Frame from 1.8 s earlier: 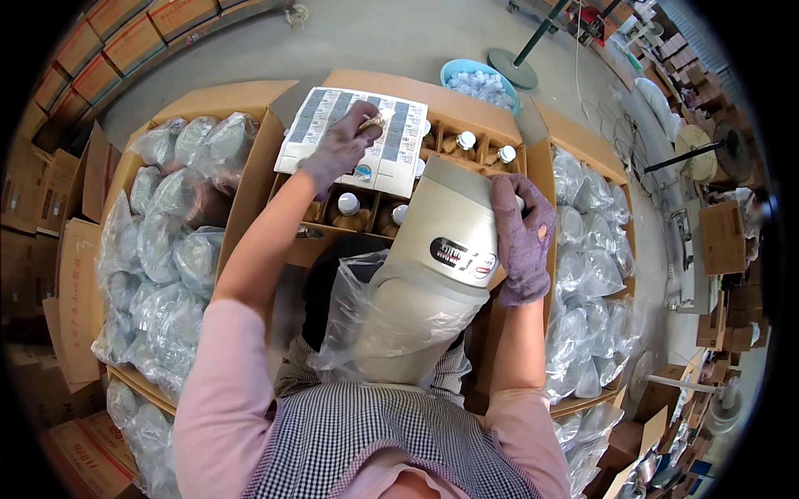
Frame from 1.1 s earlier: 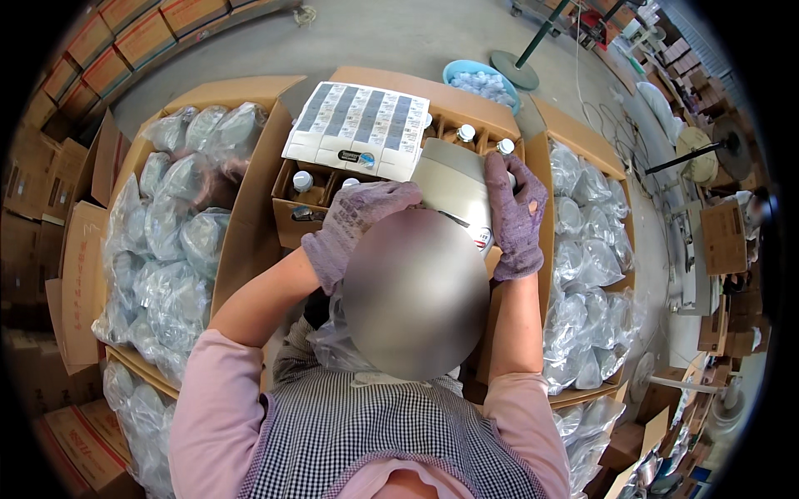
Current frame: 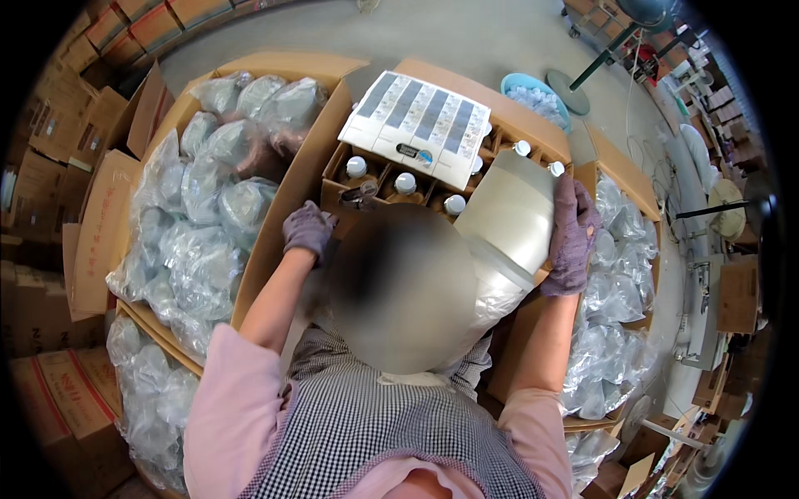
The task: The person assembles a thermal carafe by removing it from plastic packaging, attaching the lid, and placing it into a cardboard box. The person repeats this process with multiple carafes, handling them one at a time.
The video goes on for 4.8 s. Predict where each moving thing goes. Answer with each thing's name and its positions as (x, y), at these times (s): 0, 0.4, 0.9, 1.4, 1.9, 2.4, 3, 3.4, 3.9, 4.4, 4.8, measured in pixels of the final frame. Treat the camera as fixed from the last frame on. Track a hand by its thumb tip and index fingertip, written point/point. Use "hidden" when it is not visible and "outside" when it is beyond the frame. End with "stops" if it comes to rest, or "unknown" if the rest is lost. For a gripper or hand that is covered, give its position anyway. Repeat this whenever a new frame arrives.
beige thermal carafe: (497, 243) (497, 274) (482, 265) (478, 275) (480, 275) (480, 277) (478, 279) (478, 276) (479, 278) (482, 279) (483, 270)
clear plastic bag: (494, 294) (438, 335) (439, 341) (449, 319) (447, 308) (452, 323) (450, 326) (450, 325) (448, 328) (451, 321) (444, 305)
small yellow utility knife: hidden (430, 239) (412, 276) hidden hidden hidden hidden hidden hidden hidden hidden
blue and white barcode sticker: hidden hidden (475, 201) (510, 229) (510, 233) (518, 243) (517, 250) (513, 242) (510, 239) (522, 204) hidden
left hand: (342, 212)/(317, 210) (438, 265)/(456, 234) (438, 289)/(423, 268) (467, 213)/(472, 205) (455, 157)/(463, 148) (501, 228)/(508, 216) (503, 247)/(491, 247) (496, 242)/(488, 236) (506, 237)/(486, 228) (517, 191)/(496, 195) (357, 173)/(342, 181)
right hand: (560, 176)/(550, 183) (626, 231)/(575, 229) (613, 181)/(582, 161) (578, 193)/(550, 194) (561, 207)/(559, 193) (558, 206)/(558, 192) (553, 200)/(548, 193) (550, 198)/(546, 191) (544, 197)/(544, 181) (549, 197)/(548, 187) (572, 202)/(559, 200)

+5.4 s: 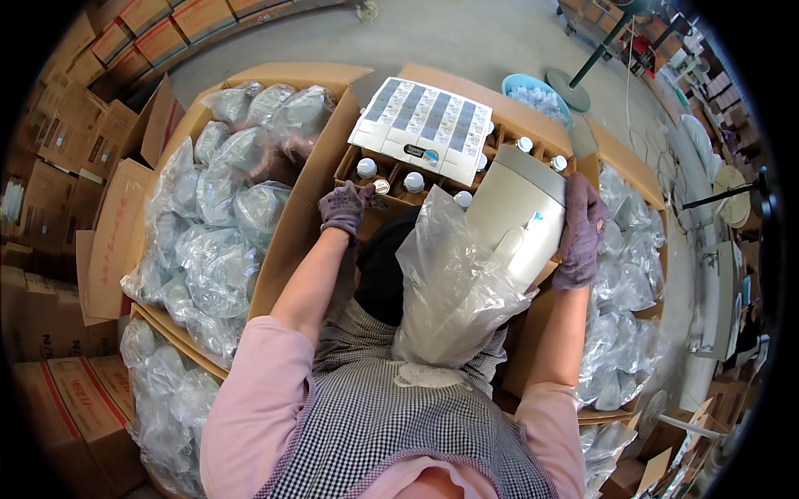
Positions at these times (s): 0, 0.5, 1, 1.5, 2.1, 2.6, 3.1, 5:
clear plastic bag: (452, 289) (453, 289) (450, 287) (451, 300) (458, 315) (453, 312) (450, 306) (460, 302)
left hand: (372, 185)/(349, 192) (358, 197)/(359, 201) (362, 193)/(346, 209) (430, 176)/(434, 165) (497, 217)/(493, 206) (492, 225)/(513, 200) (496, 214)/(505, 202) (439, 210)/(438, 193)
right hand: (572, 177)/(556, 183) (571, 179)/(558, 184) (567, 178)/(556, 181) (544, 164)/(544, 166) (541, 168)/(535, 161) (537, 175)/(531, 152) (531, 174)/(522, 150) (550, 171)/(551, 169)

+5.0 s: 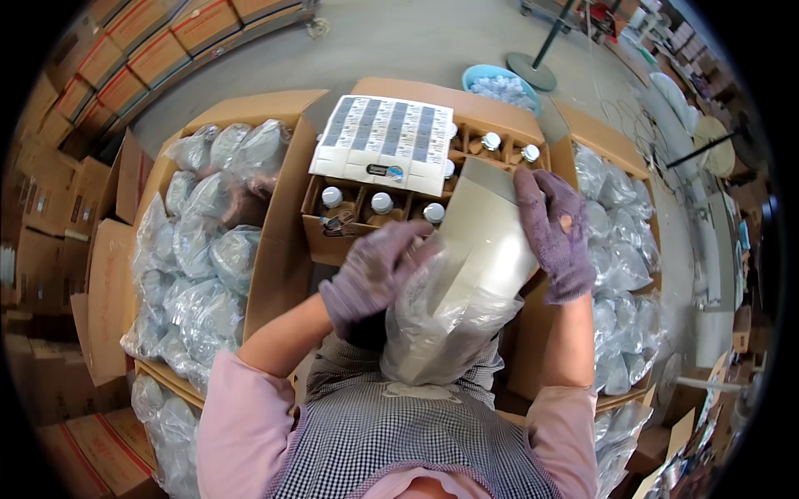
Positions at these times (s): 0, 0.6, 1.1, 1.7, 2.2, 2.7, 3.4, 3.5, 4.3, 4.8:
beige thermal carafe: (464, 268) (464, 272) (459, 265) (476, 216) stops
clear plastic bag: (443, 327) (445, 327) (426, 337) (421, 302) stops
small yellow utility knife: hidden (442, 318) hidden hidden hidden hidden hidden hidden hidden (380, 148)
left hand: (412, 235)/(410, 216) (445, 314)/(439, 261) (348, 181)/(352, 172) (416, 147)/(410, 145) (405, 147)/(403, 147) (410, 148)/(405, 145) (414, 150)/(409, 146) (414, 152)/(409, 147) (406, 137)/(409, 122) (421, 157)/(415, 152)
right hand: (522, 181)/(523, 175) (514, 175)/(506, 164) (539, 182)/(508, 181) (428, 176)/(432, 148) (432, 174)/(443, 135) (446, 162)/(440, 146) (446, 167)/(440, 146) (446, 166)/(441, 152) (438, 163)/(432, 148) (433, 159)/(430, 148)

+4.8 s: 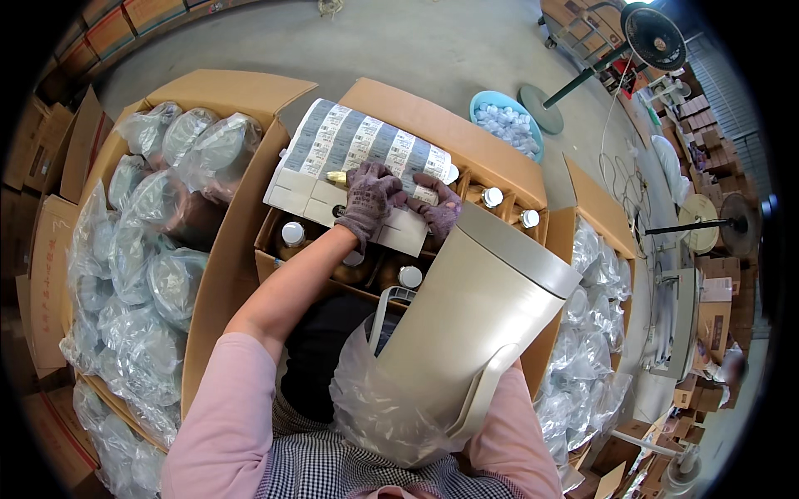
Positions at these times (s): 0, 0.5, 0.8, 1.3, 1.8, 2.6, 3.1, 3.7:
beige thermal carafe: (459, 334) (459, 334) (449, 349) (444, 379) (441, 372) (438, 368) (440, 368) (430, 366)
clear plastic bag: (381, 409) (381, 409) (391, 417) (395, 425) (389, 419) (383, 414) (385, 414) (376, 412)
gray and white product label: (409, 187) (401, 183) (455, 239) (488, 335) (484, 325) (482, 322) (479, 318) (469, 324)
sheet of printed labels: (365, 156) (380, 172) stops
left hand: (402, 196)/(396, 189) (383, 184)/(378, 179) (403, 222)/(401, 208) (470, 317)/(469, 310) (470, 315)/(468, 305) (467, 312)/(464, 301) (462, 285)/(466, 192) (409, 258)/(413, 219)
right hand: (416, 201)/(414, 183) (468, 204)/(464, 191) (535, 257)/(509, 225) (533, 297)/(516, 254) (501, 332)/(511, 257) (492, 338)/(508, 260) (502, 332)/(507, 263) (482, 333)/(497, 256)

